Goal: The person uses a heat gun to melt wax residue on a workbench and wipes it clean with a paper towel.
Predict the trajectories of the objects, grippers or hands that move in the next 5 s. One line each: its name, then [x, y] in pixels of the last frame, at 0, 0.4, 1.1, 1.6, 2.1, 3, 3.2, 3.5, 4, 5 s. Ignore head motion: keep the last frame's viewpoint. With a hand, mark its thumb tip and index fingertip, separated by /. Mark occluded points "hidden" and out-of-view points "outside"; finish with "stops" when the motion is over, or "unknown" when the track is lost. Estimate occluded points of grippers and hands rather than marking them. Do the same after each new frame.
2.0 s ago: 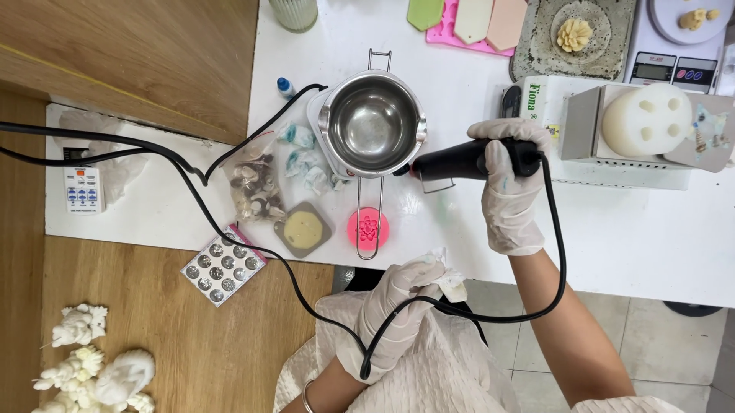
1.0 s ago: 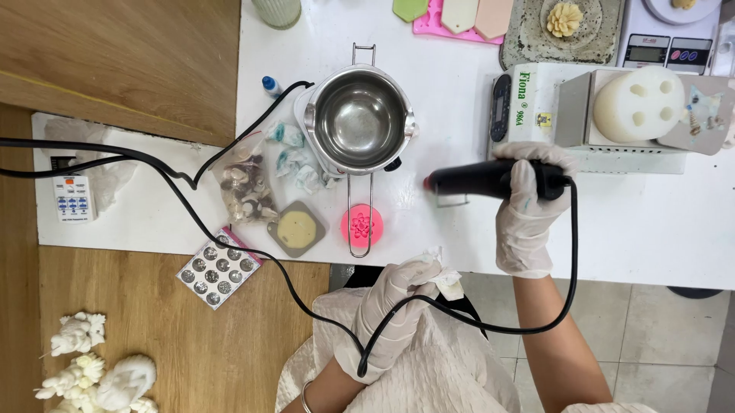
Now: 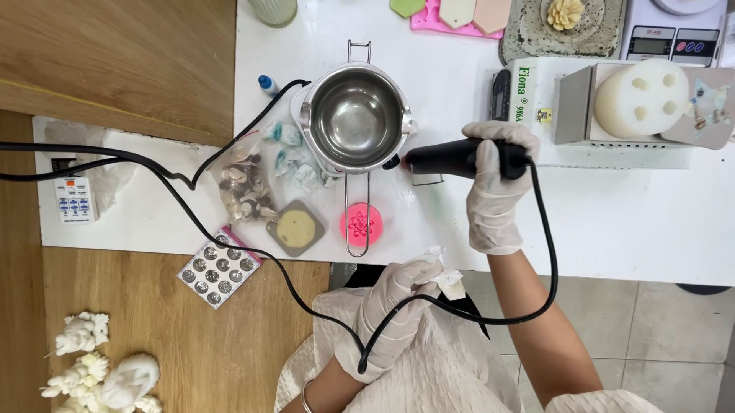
black heat gun: [464, 158] [486, 163] [481, 217] [462, 249] [495, 220] [486, 165] [486, 150] [514, 162] [576, 209] [644, 268]
crumpled paper towel: [448, 281] [447, 279] [440, 285] [419, 279] [419, 268] [426, 234] [424, 222] [417, 198] [414, 180] [446, 148]
left hand: [432, 291]/[430, 268] [429, 296]/[432, 268] [425, 295]/[427, 277] [405, 292]/[411, 281] [406, 273]/[407, 268] [419, 242]/[411, 227] [419, 235]/[412, 221] [415, 215]/[422, 200] [408, 198]/[412, 171] [450, 165]/[444, 149]
right hand: [488, 139]/[502, 134] [508, 145]/[525, 141] [503, 214]/[520, 204] [469, 258]/[479, 247] [502, 227]/[514, 217] [503, 160]/[523, 149] [503, 149]/[523, 137] [541, 157]/[556, 155] [623, 203]/[644, 206] outside

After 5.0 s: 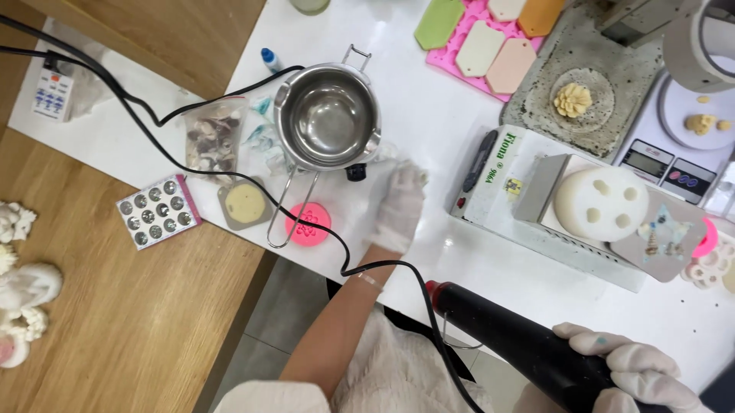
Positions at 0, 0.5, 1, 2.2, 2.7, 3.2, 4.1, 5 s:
black heat gun: [534, 348] [547, 359] [552, 366] [536, 386] [560, 397] outside [558, 329] [532, 318]
crumpled paper towel: [416, 171] [441, 207] [441, 188] [397, 207] [447, 213] [496, 238] [415, 284] [416, 282]
left hand: [415, 189]/[414, 172] [440, 221]/[450, 212] [439, 202]/[454, 187] [391, 234]/[398, 215] [436, 238]/[448, 221] [485, 260]/[496, 246] [411, 294]/[421, 284] [407, 292]/[414, 283]
right hand: [624, 379]/[634, 381] [661, 393]/[664, 390] [674, 404]/outside outside outside outside [575, 351]/[579, 336] [527, 337]/[559, 331]

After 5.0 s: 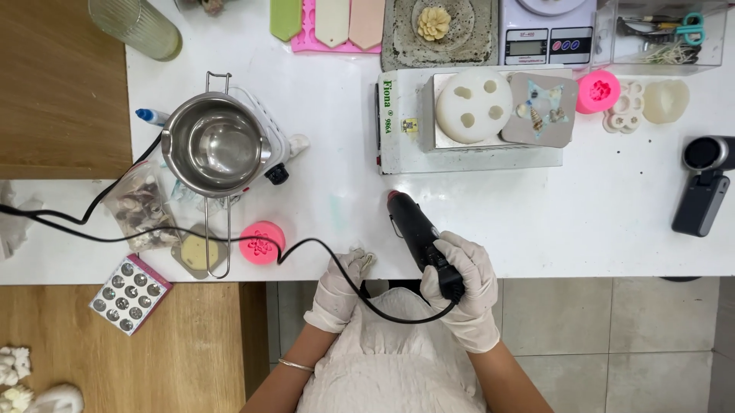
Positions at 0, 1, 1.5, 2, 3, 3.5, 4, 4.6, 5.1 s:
black heat gun: [423, 243] [492, 233] [482, 249] [420, 268] [413, 313] [422, 308] [399, 302] [400, 303] [409, 303]
crumpled paper towel: [363, 259] [367, 257] [366, 261] [355, 264] [341, 275] [341, 277] [335, 276] [328, 264] [321, 265]
left hand: [359, 271]/[361, 261] [361, 267]/[364, 260] [358, 268]/[360, 261] [351, 274]/[354, 265] [337, 285]/[340, 275] [337, 282]/[339, 274] [339, 282]/[331, 277] [334, 268]/[330, 259] [325, 282]/[328, 272]
right hand: [428, 261]/[445, 244] [490, 248]/[512, 239] [475, 265]/[497, 253] [426, 290]/[443, 271] [419, 336]/[440, 323] [420, 332]/[442, 322] [398, 327]/[416, 311] [407, 322]/[424, 309] [416, 322]/[435, 309]

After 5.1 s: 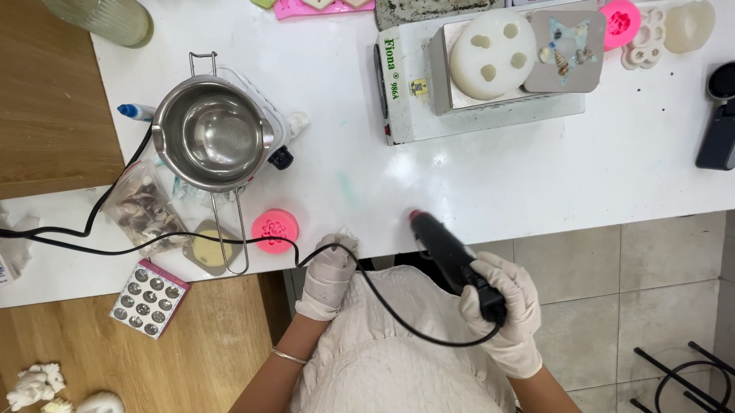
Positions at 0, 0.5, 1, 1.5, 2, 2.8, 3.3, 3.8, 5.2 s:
black heat gun: [455, 263] [452, 199] [518, 204] [642, 231] [584, 222] [578, 244] [621, 240] [642, 236] [668, 240]
crumpled paper towel: [346, 236] [353, 233] [394, 161] [418, 147] [417, 181] [458, 215] [475, 157] [502, 134] [494, 210]
left hand: [352, 253]/[353, 242] [360, 245]/[358, 234] [399, 172]/[398, 162] [420, 157]/[423, 147] [415, 189]/[420, 176] [445, 233]/[455, 219] [466, 169]/[478, 152] [501, 157]/[503, 152] [476, 216]/[491, 204]
right hand: [464, 282]/[485, 266] [466, 218]/[486, 200] [553, 222]/[570, 210] [682, 253]/[691, 246] [623, 246]/[643, 239] [616, 259]/[641, 257] [655, 263]/[669, 262] [677, 264]/[700, 261] [717, 258]/[726, 262]

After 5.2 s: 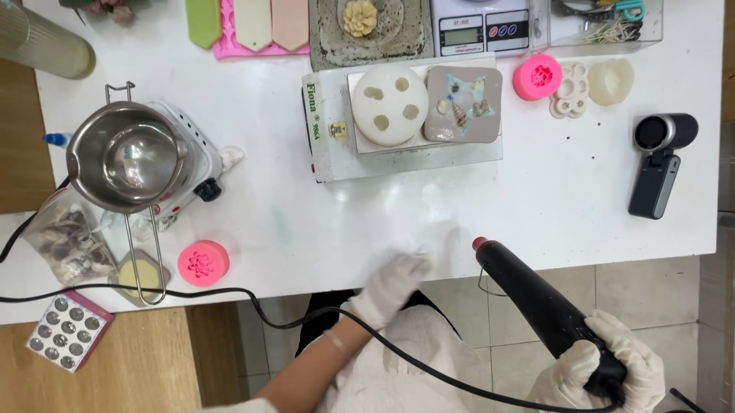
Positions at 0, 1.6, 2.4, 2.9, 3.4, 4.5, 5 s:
black heat gun: [544, 313] [539, 260] [600, 290] [635, 292] [633, 293] [651, 311] [618, 312]
crumpled paper towel: [421, 260] [426, 201] [486, 173] [487, 251] [463, 237] [492, 251] [455, 200]
left hand: [405, 266]/[418, 254] [420, 213]/[424, 205] [475, 202]/[486, 187] [470, 249]/[482, 236] [464, 264]/[484, 251] [485, 248]/[499, 244] [447, 238]/[459, 222]
right hand: [580, 338]/[597, 340] [587, 273]/[595, 276] [640, 319]/[640, 322] [672, 319]/[681, 310] [669, 319]/[681, 317] [689, 342]/[700, 338] [657, 339]/[659, 339]

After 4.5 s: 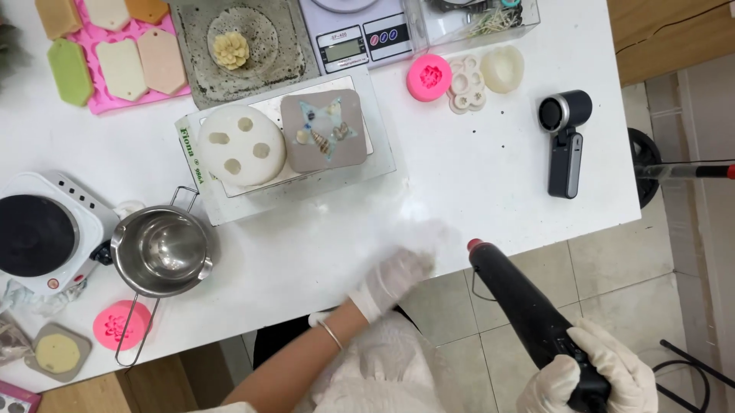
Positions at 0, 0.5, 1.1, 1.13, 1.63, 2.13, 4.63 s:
black heat gun: [534, 319] [499, 327] [448, 334] [448, 332] [473, 352] [465, 346] outside
crumpled paper towel: [425, 260] [376, 218] [354, 289] [339, 276] [279, 230] [319, 297] outside
left hand: [417, 259]/[430, 252] [375, 257]/[384, 239] [342, 293]/[353, 279] [335, 282]/[345, 268] [281, 254]/[287, 241] [312, 304]/[316, 309] outside
right hand: [565, 348]/[580, 340] [528, 353]/[539, 349] [481, 368]/[494, 340] [480, 368]/[493, 339] [512, 382]/[530, 360] [535, 376]/[524, 353] outside

